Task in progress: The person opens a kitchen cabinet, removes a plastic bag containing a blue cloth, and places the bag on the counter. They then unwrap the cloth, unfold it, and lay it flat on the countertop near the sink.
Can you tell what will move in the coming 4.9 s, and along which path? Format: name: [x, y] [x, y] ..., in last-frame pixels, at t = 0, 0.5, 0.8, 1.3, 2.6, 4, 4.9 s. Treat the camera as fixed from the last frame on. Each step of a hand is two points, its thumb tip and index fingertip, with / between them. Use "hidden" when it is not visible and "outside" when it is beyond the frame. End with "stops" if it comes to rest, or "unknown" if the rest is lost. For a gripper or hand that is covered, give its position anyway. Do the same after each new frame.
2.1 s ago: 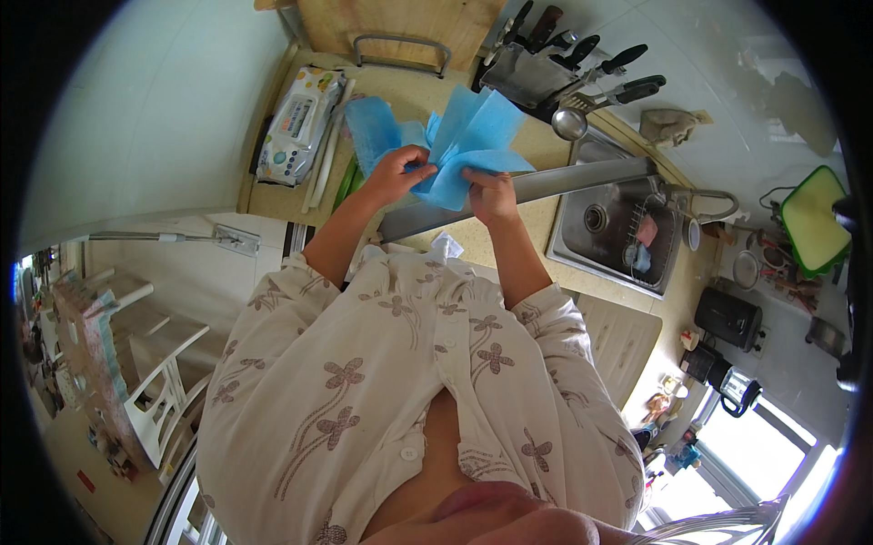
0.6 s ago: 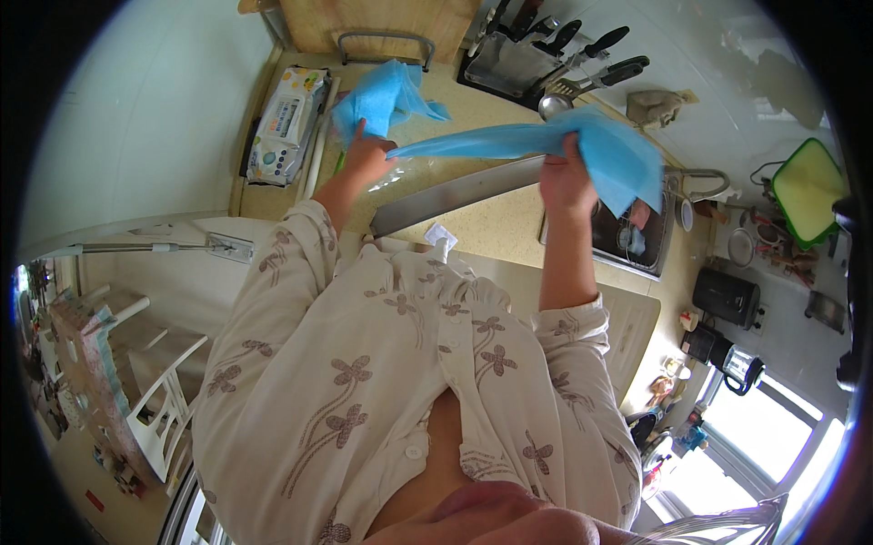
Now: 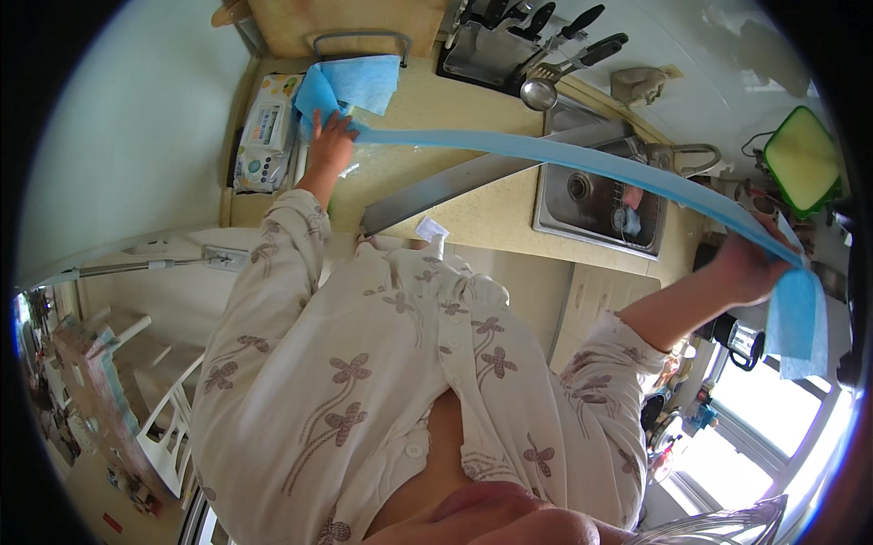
long blue cloth strip: [600, 162] [652, 245] [705, 243] [691, 261] [455, 200] [497, 167] [497, 166]
bundle of blue cloth strips: [341, 87] [356, 100] stops
left hand: [348, 139]/[353, 135] [413, 147]/[414, 135] [541, 237]/[542, 273] [515, 195]/[561, 186] [373, 232]/[377, 208] [368, 217]/[358, 221] [378, 220]/[353, 224]
right hand: [793, 266]/[791, 257] [814, 303]/[814, 311] [830, 274]/[830, 290] [829, 296]/[829, 312] [564, 159]/[555, 159] [612, 124]/[612, 126] [612, 117]/[614, 123]

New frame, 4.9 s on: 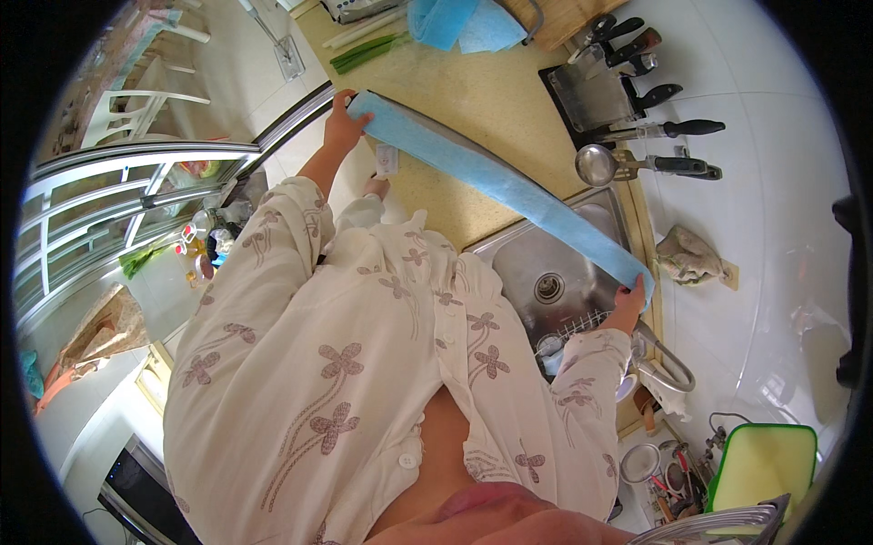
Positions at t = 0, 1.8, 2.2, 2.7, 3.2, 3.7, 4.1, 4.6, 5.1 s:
long blue cloth strip: [502, 184] [506, 182] [508, 187] [512, 187] [512, 185] [506, 185] [507, 174] [510, 169] [517, 163]
left hand: [370, 113]/[353, 97] [333, 100]/[325, 97] [318, 94]/[311, 92] [330, 102]/[330, 101] [342, 111]/[344, 110] [332, 91]/[331, 90] [310, 81]/[306, 78] [306, 71]/[302, 64] [313, 75]/[313, 68]
right hand: [640, 272]/[637, 279] [644, 278]/[641, 280] [641, 285]/[642, 289] [632, 288]/[641, 293] [635, 286]/[640, 287] [645, 290]/[648, 293] stops

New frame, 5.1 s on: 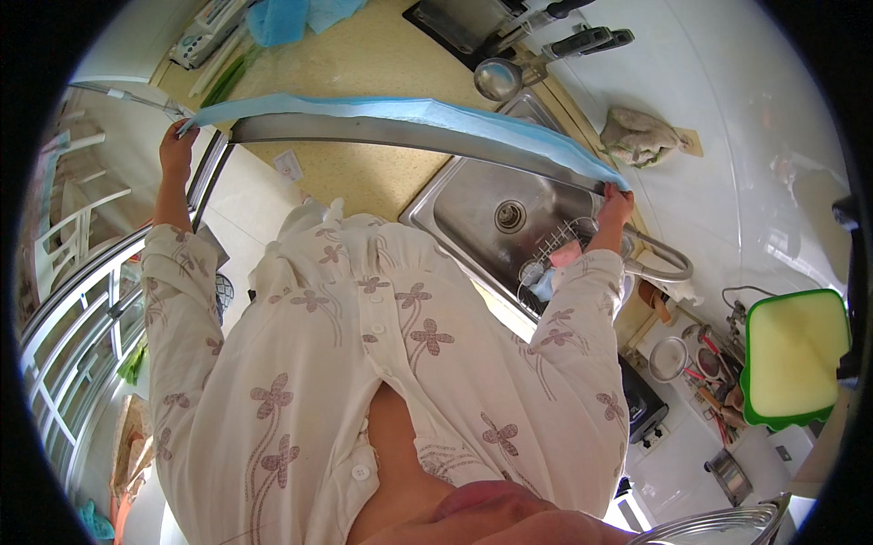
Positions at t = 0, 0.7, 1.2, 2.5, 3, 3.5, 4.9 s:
long blue cloth strip: [416, 112] [409, 136] [413, 133] [416, 137] [421, 119] [401, 137] [392, 135]
left hand: [193, 126]/[191, 120] [202, 131]/[205, 124] [210, 127]/[212, 128] [220, 130]/[216, 121] [213, 119]/[214, 114] [209, 115]/[207, 109] [208, 122]/[207, 118]
right hand: [611, 183]/[617, 181] [609, 189]/[609, 184] [607, 194]/[609, 192] [613, 197]/[617, 189] [618, 194]/[624, 190] [607, 193]/[617, 187] [435, 160]/[436, 148]

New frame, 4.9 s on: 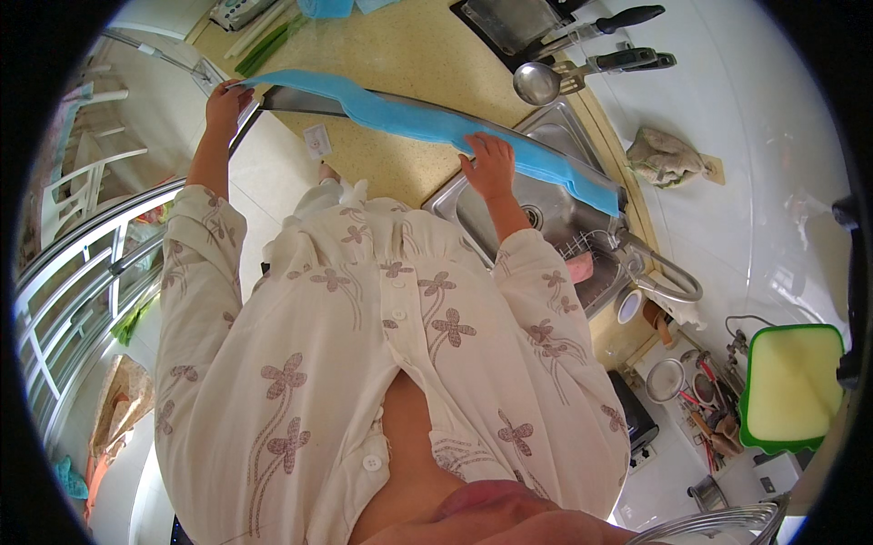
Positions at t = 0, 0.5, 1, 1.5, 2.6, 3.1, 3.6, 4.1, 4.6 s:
long blue cloth strip: [426, 124] [426, 107] [427, 114] [428, 116] [439, 123] [438, 124] [437, 124] [444, 126] [446, 128]
left hand: [240, 86]/[240, 82] [240, 83]/[237, 79] [265, 97]/[262, 88] [273, 102]/[269, 94] [278, 97]/[273, 94] [272, 96]/[273, 92] stops
right hand: [465, 155]/[467, 143] [506, 135]/[505, 127] [522, 136]/[516, 126] [521, 138]/[518, 129] [521, 146]/[526, 129] [520, 143]/[526, 135] [531, 153]/[555, 140] [591, 180]/[593, 166] [618, 195]/[619, 194]

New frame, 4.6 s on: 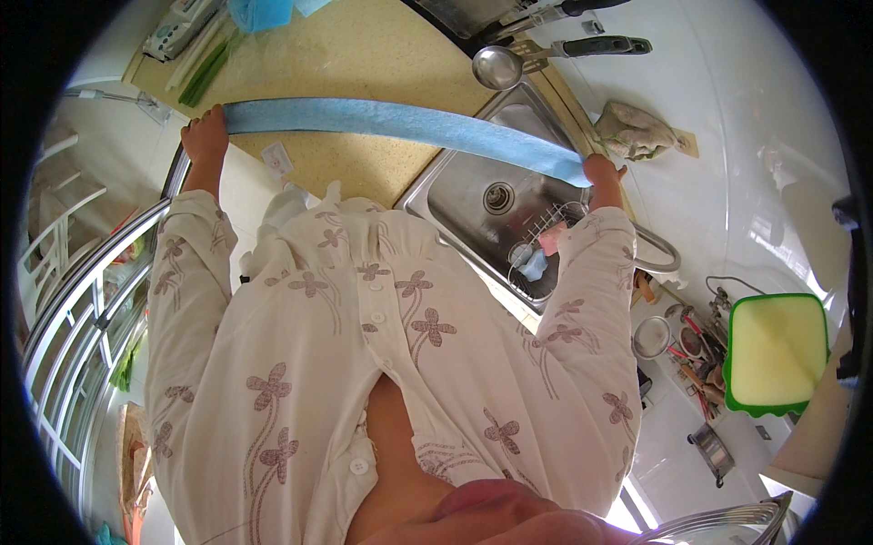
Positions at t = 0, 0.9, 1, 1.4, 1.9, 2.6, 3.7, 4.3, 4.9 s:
long blue cloth strip: [406, 123] [416, 128] [417, 129] [421, 128] [422, 127] [414, 126] [448, 127] [443, 128] [443, 136]
left hand: [219, 116]/[215, 117] [215, 120]/[214, 118] [215, 120]/[215, 119] [215, 120]/[216, 118] [215, 119]/[215, 119] [214, 124]/[212, 122] [414, 140]/[439, 108] [421, 145]/[436, 112] [427, 139]/[435, 123]
right hand: [589, 165]/[589, 163] [595, 179]/[592, 174] [596, 178]/[595, 173] [617, 182]/[617, 177] [610, 173]/[613, 166] [595, 166]/[595, 160] [506, 159]/[510, 125] [498, 158]/[514, 129] [527, 164]/[525, 155]

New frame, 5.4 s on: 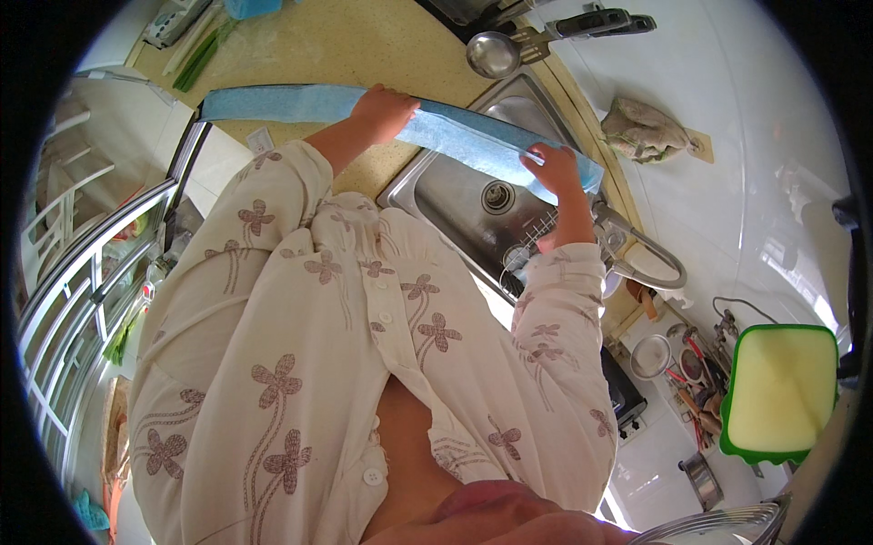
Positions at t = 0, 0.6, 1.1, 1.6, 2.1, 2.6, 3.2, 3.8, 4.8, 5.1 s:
long blue cloth strip: [436, 128] [435, 120] [414, 113] [391, 108] [405, 112] [478, 128] stops
long blue cloth strip: hidden [486, 156] [425, 153] [385, 139] [390, 139] [385, 152] [408, 134] [390, 131] [470, 178] [473, 163]
left hand: [408, 116]/[407, 111] [405, 115]/[404, 109] [379, 106]/[386, 84] [249, 113]/[239, 96] [329, 133]/[350, 93] [315, 121]/[340, 91] [290, 103]/[302, 67] [281, 106]/[294, 70] [461, 178]/[478, 156] [441, 146]/[438, 132]
right hand: [524, 164]/[530, 149] [540, 178]/[550, 156] [545, 172]/[548, 157] [450, 156]/[476, 120] [427, 169]/[441, 147] [441, 205]/[445, 190] [469, 191]/[487, 167] [473, 193]/[484, 168] [500, 211]/[502, 192] [539, 199]/[550, 188]

